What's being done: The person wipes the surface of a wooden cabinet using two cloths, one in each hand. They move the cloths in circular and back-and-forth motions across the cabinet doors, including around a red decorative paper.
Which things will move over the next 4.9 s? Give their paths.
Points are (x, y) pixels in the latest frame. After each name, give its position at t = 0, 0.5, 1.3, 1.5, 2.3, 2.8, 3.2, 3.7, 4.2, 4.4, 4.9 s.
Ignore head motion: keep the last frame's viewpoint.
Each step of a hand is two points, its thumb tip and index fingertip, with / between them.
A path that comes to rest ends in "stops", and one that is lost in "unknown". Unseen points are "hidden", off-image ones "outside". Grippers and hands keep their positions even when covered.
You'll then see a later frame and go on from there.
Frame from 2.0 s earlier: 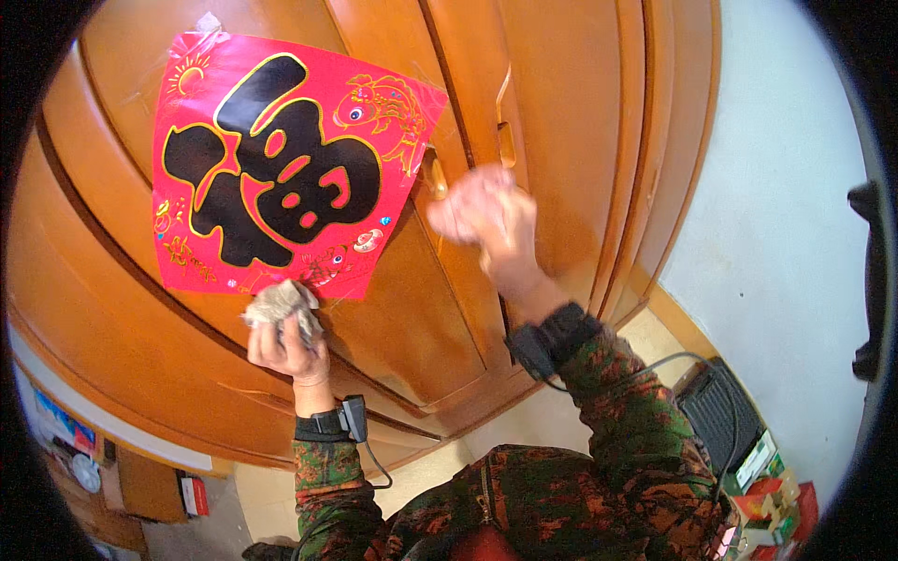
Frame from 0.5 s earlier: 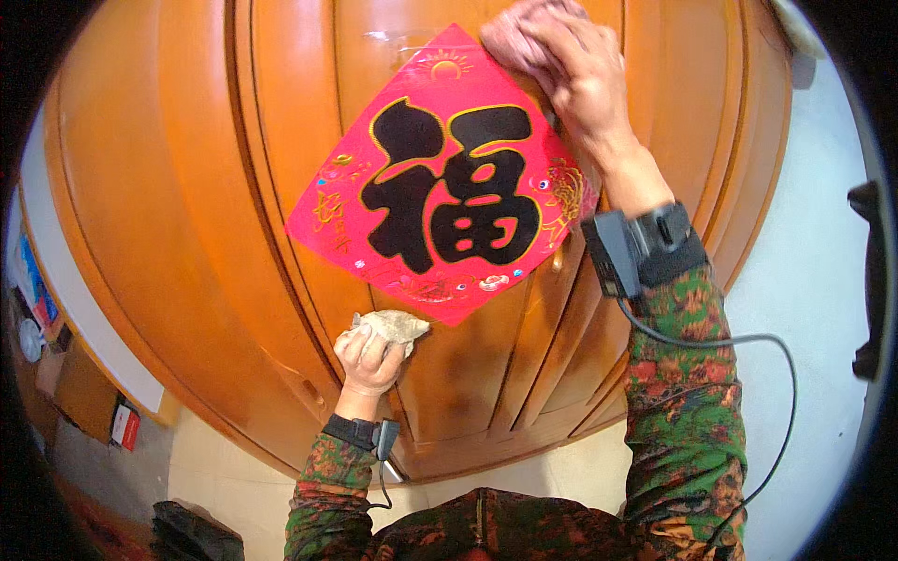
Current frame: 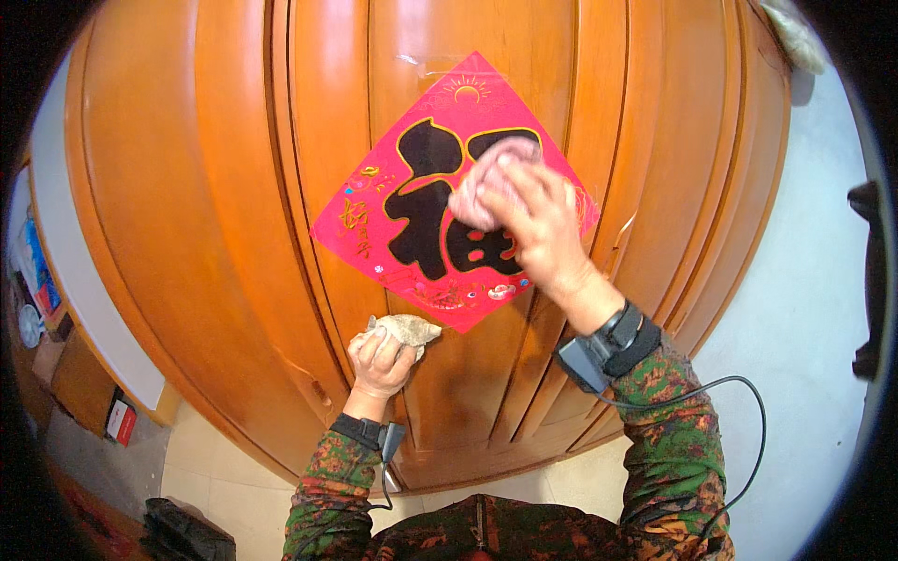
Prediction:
pink cloth: (494, 180) (533, 258) (504, 391) (526, 345) (582, 273) (545, 404) (571, 316) (608, 286) (567, 386) (594, 332) (639, 299)
stained beige cloth: (403, 334) (377, 303) (420, 408) (398, 376) (439, 340) (461, 408) (502, 326) (515, 303) (505, 377) (490, 352) (484, 353)
left hand: (409, 345)/(415, 343) (384, 318)/(385, 312) (410, 426)/(418, 418) (390, 404)/(401, 391) (436, 367)/(451, 358) (457, 425)/(469, 416) (496, 354)/(507, 345) (505, 337)/(523, 325) (489, 397)/(505, 388) (487, 376)/(501, 366) (486, 368)/(492, 368)
right hand: (505, 222)/(491, 197) (543, 290)/(533, 273) (512, 409)/(496, 401) (524, 358)/(528, 356) (582, 306)/(572, 287) (535, 415)/(533, 401) (564, 337)/(565, 322) (605, 316)/(607, 295) (567, 383)/(569, 375) (590, 348)/(595, 332) (628, 308)/(628, 298)

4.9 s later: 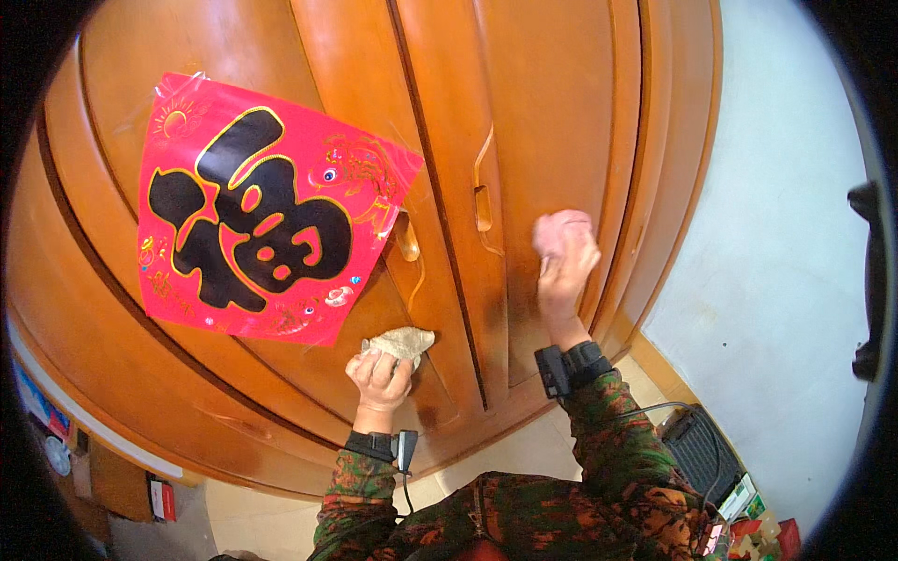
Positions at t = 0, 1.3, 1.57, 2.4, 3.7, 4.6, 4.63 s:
pink cloth: (561, 236) (508, 270) (585, 202) (505, 202) (364, 2) (344, 85) (354, 100)
stained beige cloth: (397, 346) (398, 333) (399, 336) (402, 336) (409, 336) stops
left hand: (405, 360)/(409, 360) (411, 350)/(417, 343) (414, 343)/(418, 342) (417, 343)/(420, 343) (423, 341)/(428, 345) stops
right hand: (550, 251)/(547, 239) (516, 271)/(513, 281) (576, 214)/(574, 208) (520, 212)/(515, 211) (409, 15)/(395, 10) (358, 107)/(340, 92) (373, 134)/(351, 118)

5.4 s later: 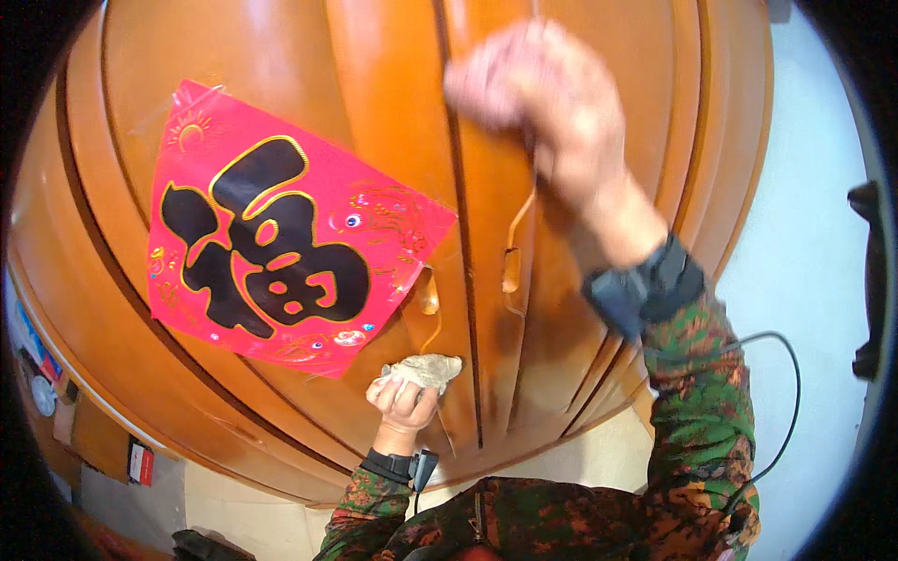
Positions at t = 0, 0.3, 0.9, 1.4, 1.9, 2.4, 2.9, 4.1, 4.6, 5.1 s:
pink cloth: (494, 79) (539, 159) (604, 109) (667, 90) (595, 347) (580, 299) (484, 243) (387, 280) (384, 290) (427, 299)
stained beige cloth: (422, 373) (419, 374) (413, 376) (406, 377) (405, 377) (401, 378) (390, 388) (352, 451) (348, 450) (334, 383)
left hand: (434, 380)/(437, 383) (432, 381)/(435, 383) (426, 393)/(429, 383) (423, 392)/(422, 385) (424, 392)/(421, 384) (424, 381)/(423, 383) (401, 406)/(401, 399) (369, 460)/(359, 448) (367, 459)/(356, 446) (345, 393)/(337, 380)
right hand: (505, 109)/(490, 86) (546, 184)/(539, 167) (607, 137)/(614, 113) (684, 76)/(671, 62) (602, 338)/(596, 346) (561, 308)/(563, 311) (487, 253)/(490, 254) (400, 306)/(386, 295) (413, 308)/(393, 301) (442, 322)/(429, 314)

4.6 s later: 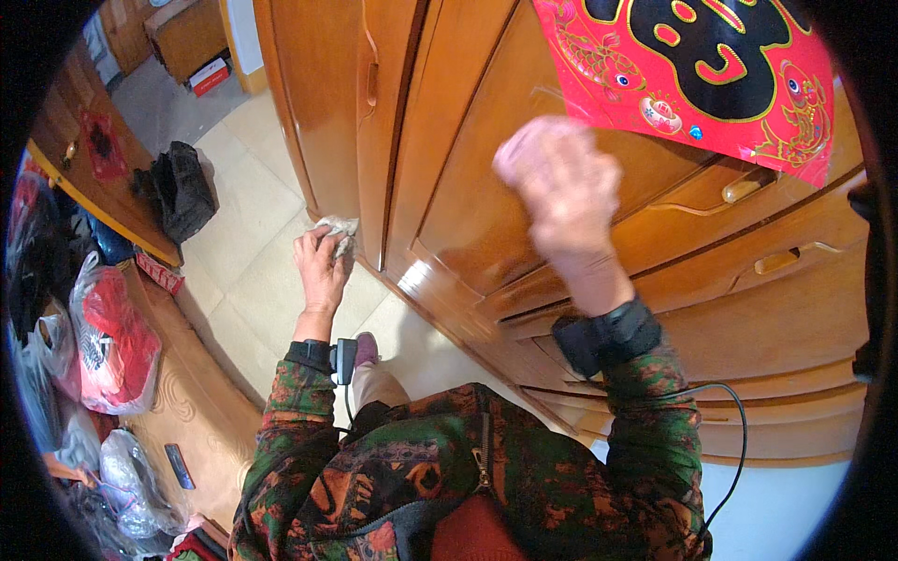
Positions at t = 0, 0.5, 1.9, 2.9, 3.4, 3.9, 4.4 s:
pink cloth: (540, 150) (564, 212) (714, 314) (727, 315) (726, 314) (681, 312) (837, 330)
stained beige cloth: (335, 233) (382, 171) (460, 64) (459, 213) (457, 260) (547, 238) (528, 53)
left hand: (341, 257)/(345, 237) (382, 191)/(388, 172) (469, 96)/(486, 75) (474, 218)/(456, 203) (454, 252)/(437, 248) (548, 271)/(564, 260) (551, 84)/(543, 50)
right hand: (542, 200)/(535, 170) (547, 249)/(547, 227) (690, 334)/(707, 312) (690, 339)/(723, 316) (702, 331)/(717, 313) (650, 328)/(667, 306) (824, 337)/(847, 333)

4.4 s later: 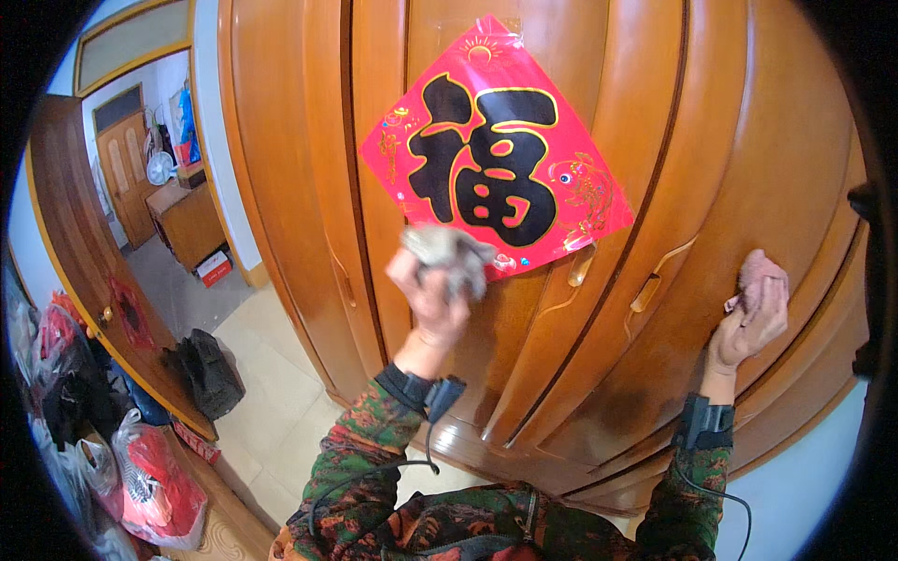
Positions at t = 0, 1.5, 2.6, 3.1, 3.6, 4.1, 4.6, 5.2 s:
pink cloth: (759, 280) (768, 265) (824, 182) (737, 118) (665, 315) (743, 195) (829, 229) (655, 426)
stained beige cloth: (448, 258) (710, 158) (689, 219) (681, 239) (606, 337) (647, 65) (681, 224) (680, 218)
left hand: (465, 270)/(454, 254) (701, 190)/(727, 176) (691, 251)/(709, 247) (680, 275)/(698, 268) (604, 371)/(627, 366) (649, 86)/(658, 62) (676, 248)/(695, 243) (674, 242)/(693, 240)
right hand: (753, 296)/(768, 273) (763, 295)/(769, 268) (822, 191)/(823, 171) (739, 148)/(738, 120) (653, 359)/(649, 328) (734, 222)/(732, 197) (832, 223)/(828, 206) (648, 440)/(646, 426)

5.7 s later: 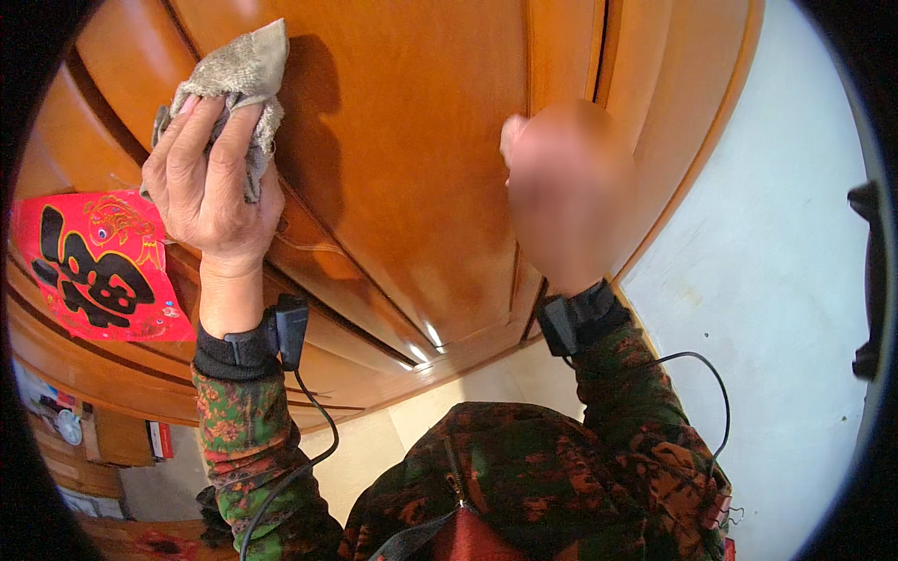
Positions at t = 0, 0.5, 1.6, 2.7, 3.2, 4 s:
pink cloth: (533, 147) (508, 292) (361, 247) outside outside outside
left hand: (250, 125)/(255, 97) (253, 119)/(260, 89) (275, 120)/(280, 93) (259, 141)/(264, 118) (264, 140)/(269, 120) (254, 142)/(256, 126)
right hand: (528, 163)/(527, 150) (505, 290)/(526, 273) (362, 285)/(343, 262) (562, 6)/outside outside outside

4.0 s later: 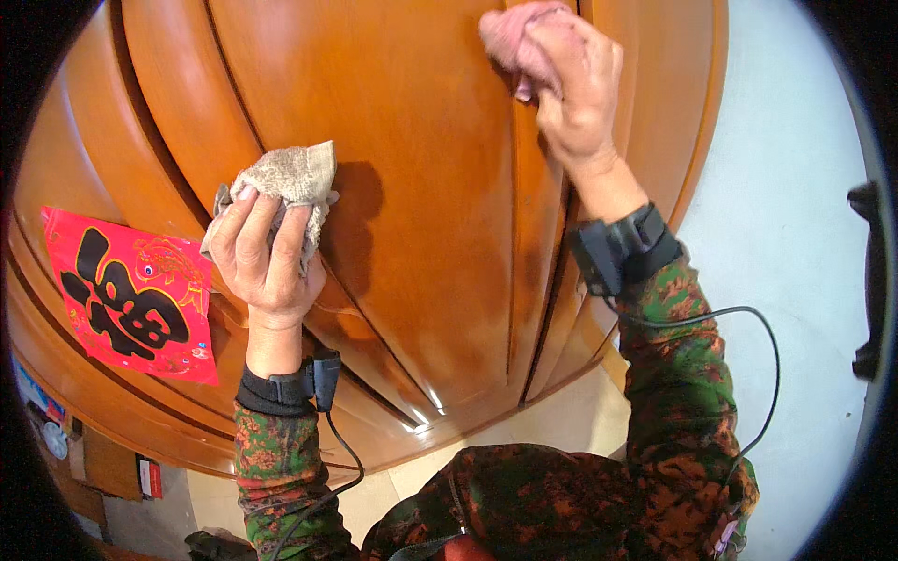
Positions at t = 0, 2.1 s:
pink cloth: (528, 43) (608, 150)
stained beige cloth: (278, 191) (257, 202)
left hand: (298, 216)/(303, 204) (269, 227)/(264, 207)
right hand: (533, 69)/(523, 43) (613, 158)/(614, 141)

